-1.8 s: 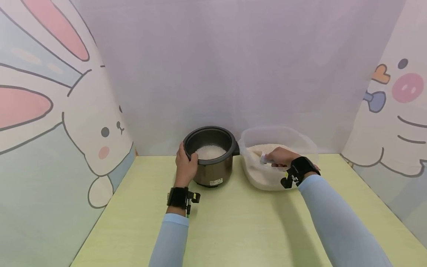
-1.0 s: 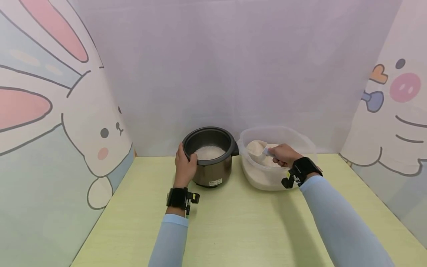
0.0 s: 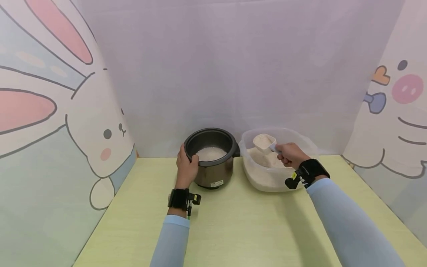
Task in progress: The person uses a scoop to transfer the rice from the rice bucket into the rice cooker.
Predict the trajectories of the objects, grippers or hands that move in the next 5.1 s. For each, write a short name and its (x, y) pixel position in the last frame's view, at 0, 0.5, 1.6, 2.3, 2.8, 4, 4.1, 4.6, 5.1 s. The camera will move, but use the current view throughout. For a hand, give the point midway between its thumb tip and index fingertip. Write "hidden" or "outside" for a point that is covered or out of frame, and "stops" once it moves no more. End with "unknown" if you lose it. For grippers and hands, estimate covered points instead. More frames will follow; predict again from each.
white plastic rice scoop: (266, 142) (265, 132) (235, 124) (233, 125) (229, 123) (227, 123) (227, 124) (222, 127) (220, 130)
right hand: (277, 147) (276, 138) (244, 135) (240, 136) (236, 134) (235, 134) (235, 135) (233, 138) (232, 140)

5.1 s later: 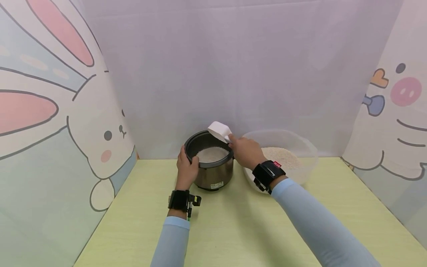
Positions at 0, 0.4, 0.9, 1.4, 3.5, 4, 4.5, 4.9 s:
white plastic rice scoop: (220, 132) (232, 125) (265, 130) (285, 140) hidden (273, 166) (268, 165) (265, 163)
right hand: (232, 142) (244, 137) (272, 145) (293, 153) unknown

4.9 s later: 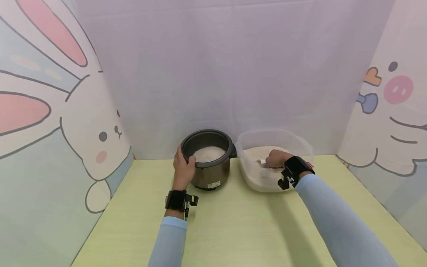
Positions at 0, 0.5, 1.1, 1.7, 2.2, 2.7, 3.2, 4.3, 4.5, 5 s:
white plastic rice scoop: (262, 162) (260, 159) (256, 155) (259, 148) (264, 140) (259, 129) (241, 125) (225, 125) (222, 126) (215, 127)
right hand: (270, 165) (268, 164) (266, 158) (269, 152) (272, 146) (267, 137) (250, 136) (231, 137) (228, 135) (223, 138)

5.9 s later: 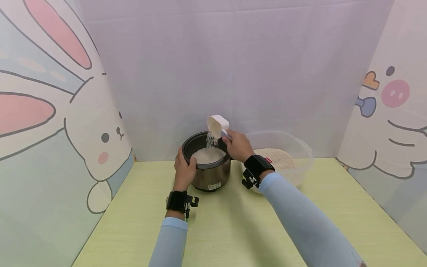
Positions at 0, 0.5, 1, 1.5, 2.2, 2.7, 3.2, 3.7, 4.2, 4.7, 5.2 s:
white plastic rice scoop: (218, 126) (221, 129) (218, 132) (216, 138) (225, 132) (242, 131) (258, 138) (263, 146) (266, 151) (261, 159) (258, 162)
right hand: (225, 138) (230, 138) (228, 143) (228, 147) (235, 144) (251, 141) (265, 151) (269, 157) (273, 162) (273, 165) (268, 165)

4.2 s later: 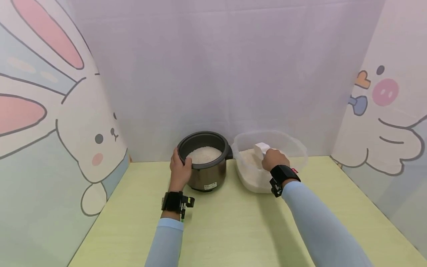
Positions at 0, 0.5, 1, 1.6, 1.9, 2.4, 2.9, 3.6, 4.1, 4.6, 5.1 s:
white plastic rice scoop: (262, 151) (257, 158) (254, 161) (251, 162) (252, 162) (252, 160) (250, 155) (252, 145) (260, 137) (260, 130) (247, 122)
right hand: (269, 161) (269, 165) (264, 165) (258, 167) (258, 167) (259, 162) (260, 156) (264, 151) (271, 145) (267, 140) (255, 133)

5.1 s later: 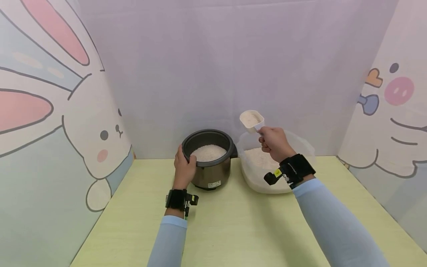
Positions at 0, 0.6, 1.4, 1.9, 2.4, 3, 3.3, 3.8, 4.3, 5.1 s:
white plastic rice scoop: (253, 121) (237, 121) (228, 123) (227, 123) (225, 124) (221, 129) (218, 132) (226, 130) (249, 127) (263, 145)
right hand: (260, 132) (243, 130) (235, 133) (235, 135) (233, 135) (232, 139) (231, 142) (238, 142) (259, 139) (271, 156)

